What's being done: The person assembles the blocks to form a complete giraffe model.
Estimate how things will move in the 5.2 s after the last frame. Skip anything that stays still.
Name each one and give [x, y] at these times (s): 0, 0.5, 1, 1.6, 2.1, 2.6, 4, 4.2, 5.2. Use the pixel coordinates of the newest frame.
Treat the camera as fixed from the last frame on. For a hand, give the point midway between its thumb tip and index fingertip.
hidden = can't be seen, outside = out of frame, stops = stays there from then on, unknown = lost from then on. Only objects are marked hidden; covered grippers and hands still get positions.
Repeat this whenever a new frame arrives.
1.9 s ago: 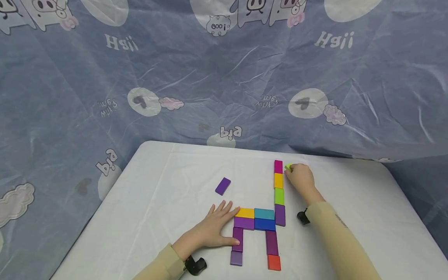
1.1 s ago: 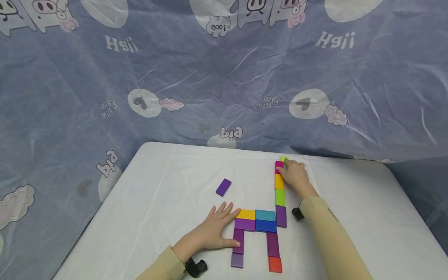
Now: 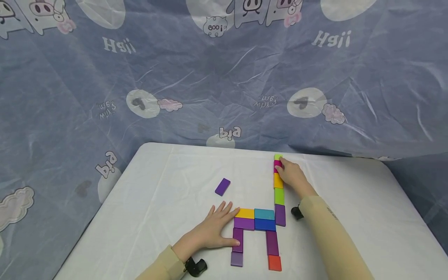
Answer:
teal triangular block: hidden [318, 204] [320, 208] [313, 198] [303, 179] [298, 170] [293, 163] [292, 162] [289, 160]
right hand: [284, 162] [302, 178] [315, 202] [314, 197] [308, 175] [309, 167] [306, 164] [305, 163] [303, 161]

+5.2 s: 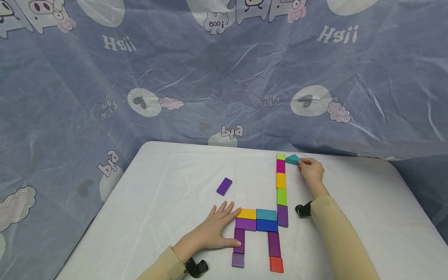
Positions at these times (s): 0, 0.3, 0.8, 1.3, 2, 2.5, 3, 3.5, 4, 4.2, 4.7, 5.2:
purple rectangular block: [225, 187] [225, 187] [225, 187] [225, 187] [225, 187] [225, 187] [225, 186] [225, 185] [223, 194] [221, 198] [226, 215] [225, 215]
right hand: [307, 161] [308, 160] [305, 169] [290, 211] [281, 229] stops

